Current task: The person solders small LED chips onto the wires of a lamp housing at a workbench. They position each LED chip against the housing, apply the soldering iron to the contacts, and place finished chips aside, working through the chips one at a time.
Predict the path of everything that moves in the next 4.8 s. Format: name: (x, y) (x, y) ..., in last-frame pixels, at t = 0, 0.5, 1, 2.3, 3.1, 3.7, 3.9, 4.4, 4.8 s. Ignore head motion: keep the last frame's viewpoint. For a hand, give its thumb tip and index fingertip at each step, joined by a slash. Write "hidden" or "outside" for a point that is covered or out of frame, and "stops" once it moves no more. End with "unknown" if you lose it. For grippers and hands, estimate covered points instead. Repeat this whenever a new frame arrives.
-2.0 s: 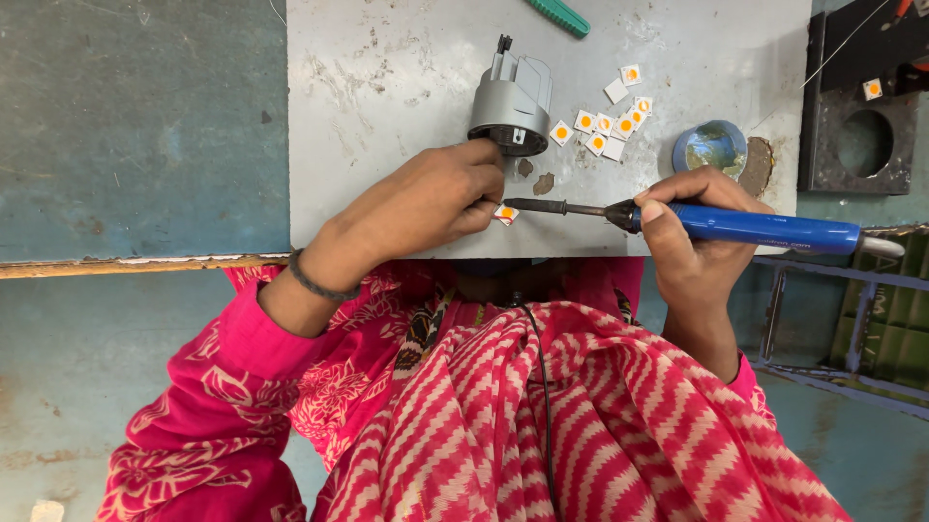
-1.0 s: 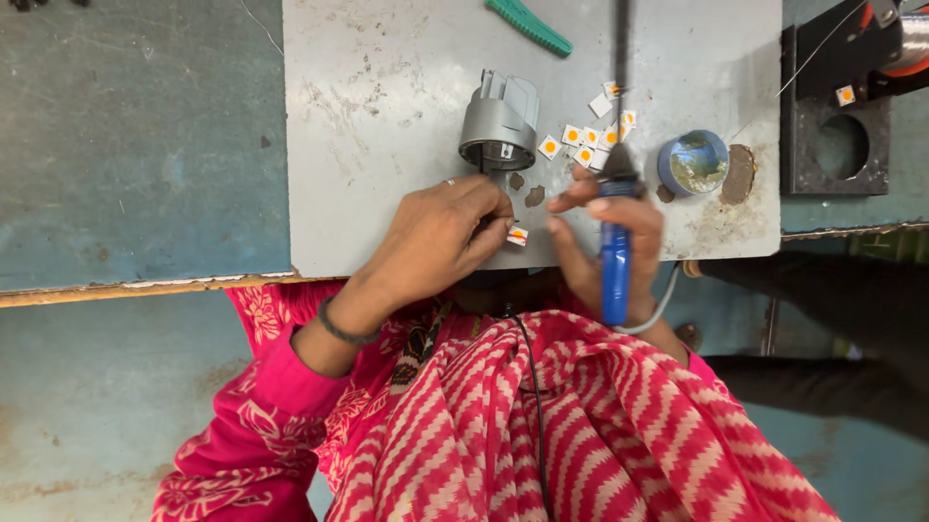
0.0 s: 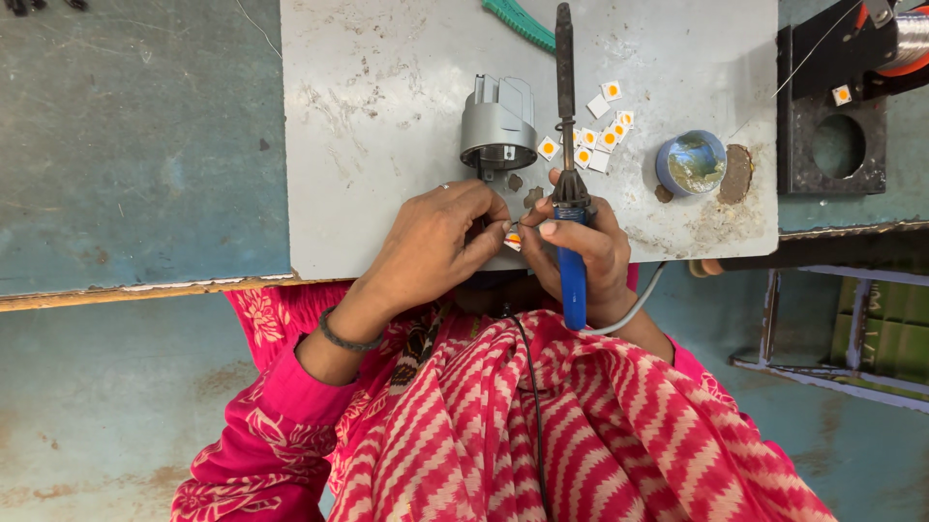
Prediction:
blue soldering iron: (570, 188) (592, 192) (554, 192) (542, 198) (545, 199) (712, 249) (710, 263) (676, 240) (673, 244)
white and yellow LED chip: (512, 239) (511, 233) (503, 228) (493, 230) (497, 229) (502, 228) stops
left hand: (502, 229)/(494, 218) (503, 223)/(490, 215) (490, 229)/(480, 225) (478, 232)/(475, 226) (480, 232)/(478, 222) (487, 228)/(486, 218) (493, 226)/(490, 215) stops
right hand: (520, 224)/(552, 222) (526, 241)/(574, 226) (506, 240)/(537, 214) (494, 241)/(527, 215) (495, 241)/(527, 214) (732, 282)/(746, 243) (728, 251)/(716, 240) (669, 225)/(662, 224) (662, 229)/(655, 231)

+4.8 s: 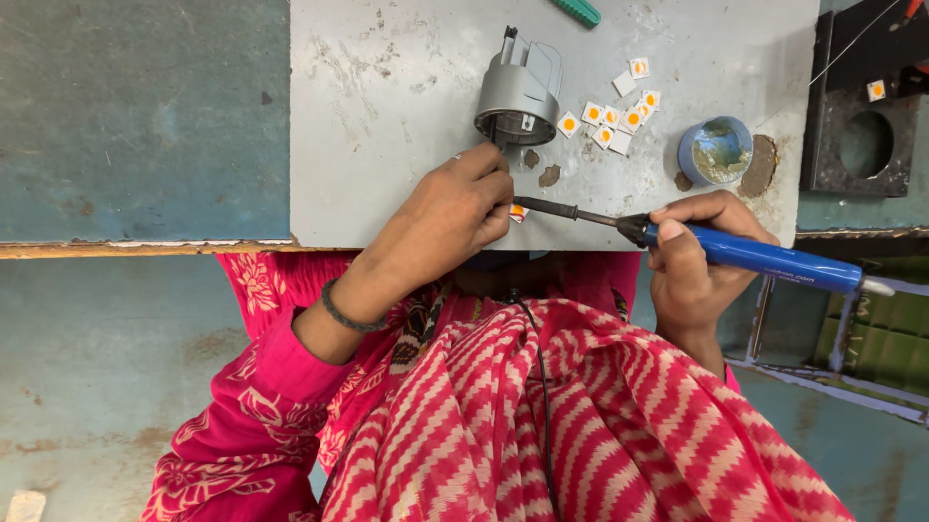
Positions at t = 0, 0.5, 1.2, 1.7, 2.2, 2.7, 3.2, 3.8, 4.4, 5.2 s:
blue soldering iron: (685, 238) (691, 236) (685, 239) (698, 234) (691, 237) (696, 241) (712, 240) (738, 287) (728, 283) (706, 278)
white and yellow LED chip: (518, 212) (519, 211) (516, 211) (518, 209) (519, 212) (518, 208) (515, 204) (499, 165) (493, 192) (499, 222)
left hand: (506, 207)/(499, 198) (505, 207)/(499, 197) (505, 207)/(497, 197) (504, 207)/(498, 197) (504, 211)/(502, 199) (505, 209)/(502, 197) (501, 204)/(497, 193) (482, 160)/(477, 153) (480, 188)/(473, 181) (484, 219)/(478, 214)
right hand: (676, 222)/(668, 224) (682, 220)/(672, 222) (667, 222)/(660, 223) (687, 218)/(674, 218) (675, 218)/(668, 216) (679, 225)/(672, 222) (705, 227)/(690, 223) (759, 289)/(747, 267) (747, 288)/(742, 265) (728, 287)/(750, 267)

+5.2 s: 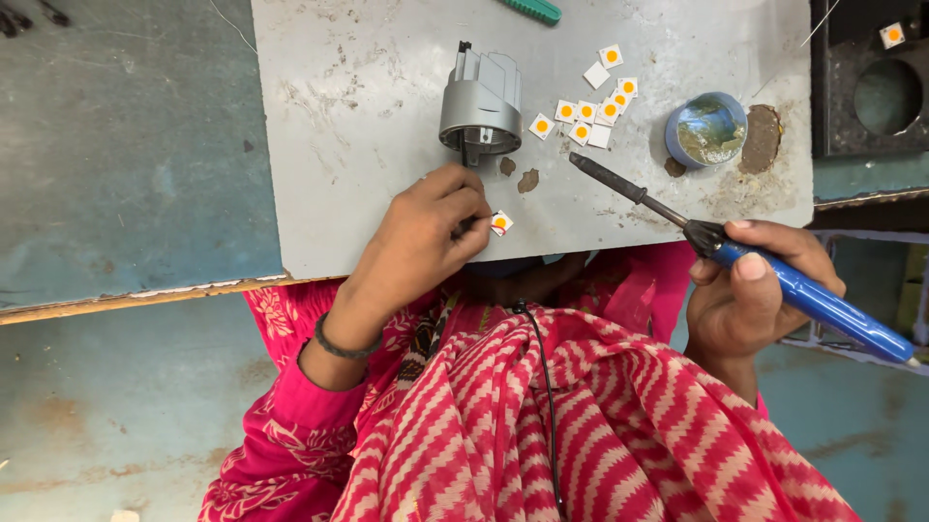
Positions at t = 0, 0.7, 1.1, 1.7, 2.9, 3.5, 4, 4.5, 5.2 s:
blue soldering iron: (732, 255) (880, 222) outside hidden hidden hidden hidden hidden hidden
white and yellow LED chip: (501, 222) (510, 202) (500, 202) (511, 192) (538, 188) (529, 205) (528, 202) (541, 214) (534, 220)
left hand: (486, 221)/(479, 217) (491, 201)/(486, 195) (483, 200)/(477, 193) (483, 206)/(493, 171) (501, 210)/(505, 182) (501, 210)/(501, 193) (502, 215)/(496, 204) (515, 241)/(510, 223) (508, 236)/(504, 222)
right hand: (756, 263)/(781, 239) outside/(907, 220) outside unknown

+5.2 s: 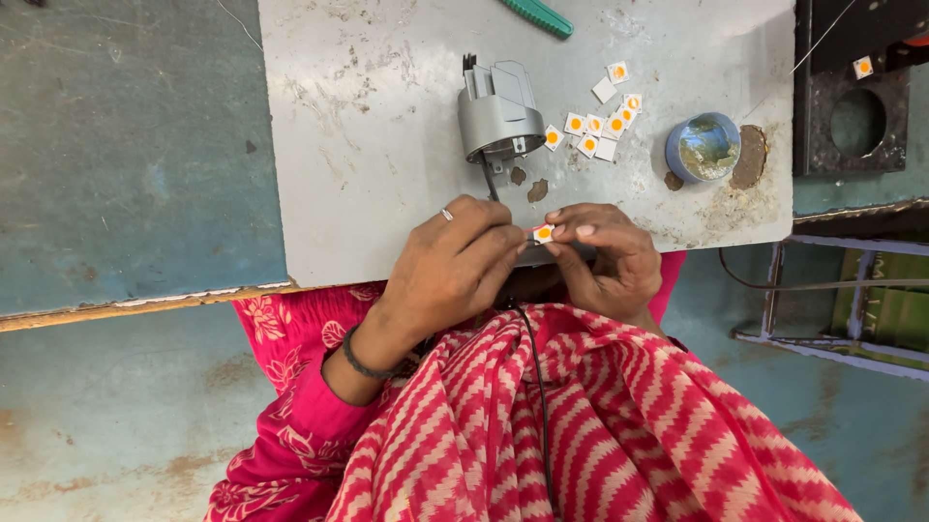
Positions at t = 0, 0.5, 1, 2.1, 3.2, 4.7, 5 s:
white and yellow LED chip: (543, 233) (536, 244) (538, 245) (531, 245) (524, 233) (514, 245) (512, 244)
left hand: (518, 249)/(516, 236) (517, 246)/(517, 234) (509, 241)/(515, 232) (526, 231)/(520, 220) (500, 247)/(503, 230) (489, 276)/(496, 260) (487, 272)/(493, 257)
right hand: (549, 242)/(586, 227) (549, 255)/(581, 244) (549, 254)/(583, 244) (548, 249)/(568, 205) (536, 248)/(553, 196) (516, 257)/(530, 204) (513, 257)/(534, 207)

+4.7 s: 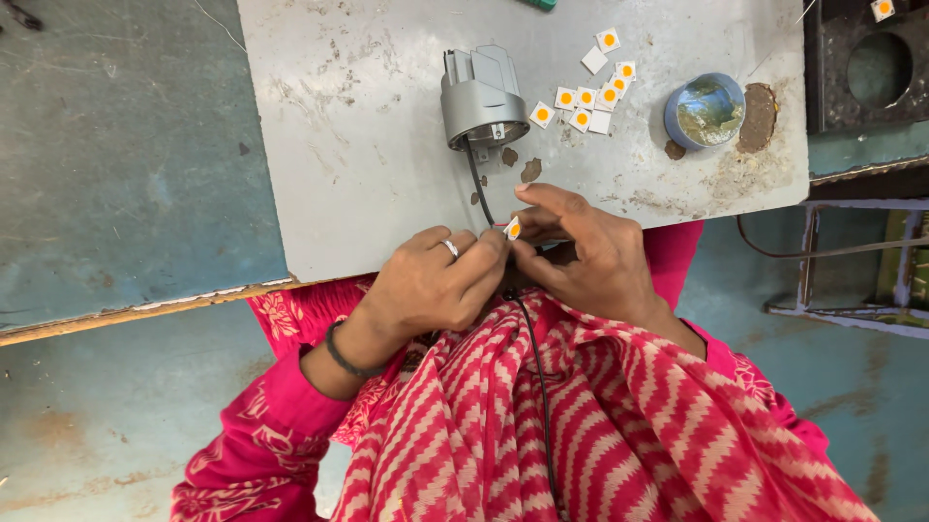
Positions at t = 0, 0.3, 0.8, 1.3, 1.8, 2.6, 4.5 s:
grey lamp housing with wire: (483, 99) (483, 99) (483, 99) (483, 99) (482, 92) (502, 108) hidden
left hand: (489, 262)/(495, 245) (487, 258)/(492, 243) (496, 232)/(489, 223) (447, 200)/(458, 170) (462, 179)/(477, 137) (424, 174)/(430, 136) outside
right hand: (516, 241)/(525, 185) (514, 241)/(531, 189) (515, 230)/(540, 181) (513, 226)/(529, 179) (523, 227)/(529, 181) (471, 169)/(484, 72) unknown

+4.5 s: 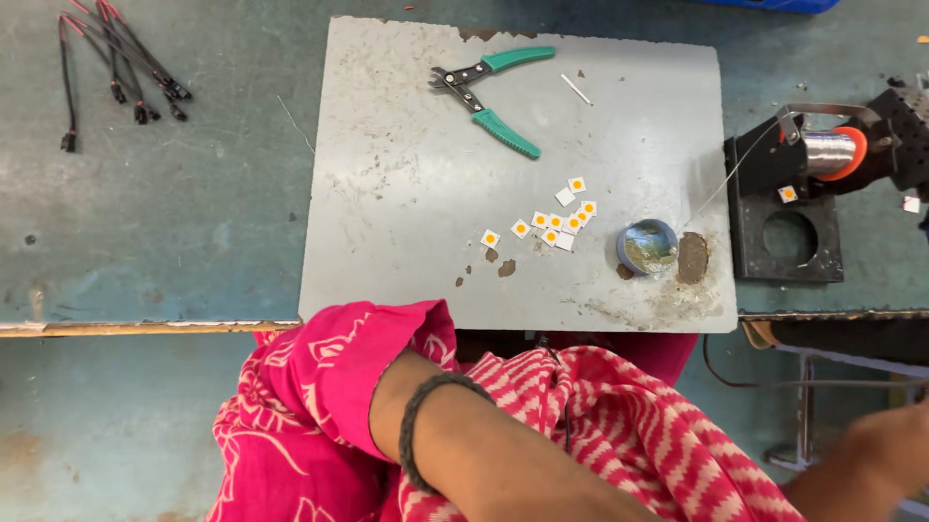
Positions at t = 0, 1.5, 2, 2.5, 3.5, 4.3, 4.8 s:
grey lamp housing with wire: hidden hidden (324, 174) (402, 245) (406, 243) (413, 257) (414, 256)
round blue flux tin: (647, 248) (647, 248) (647, 248) (628, 246) (533, 265) (518, 284) (509, 286)

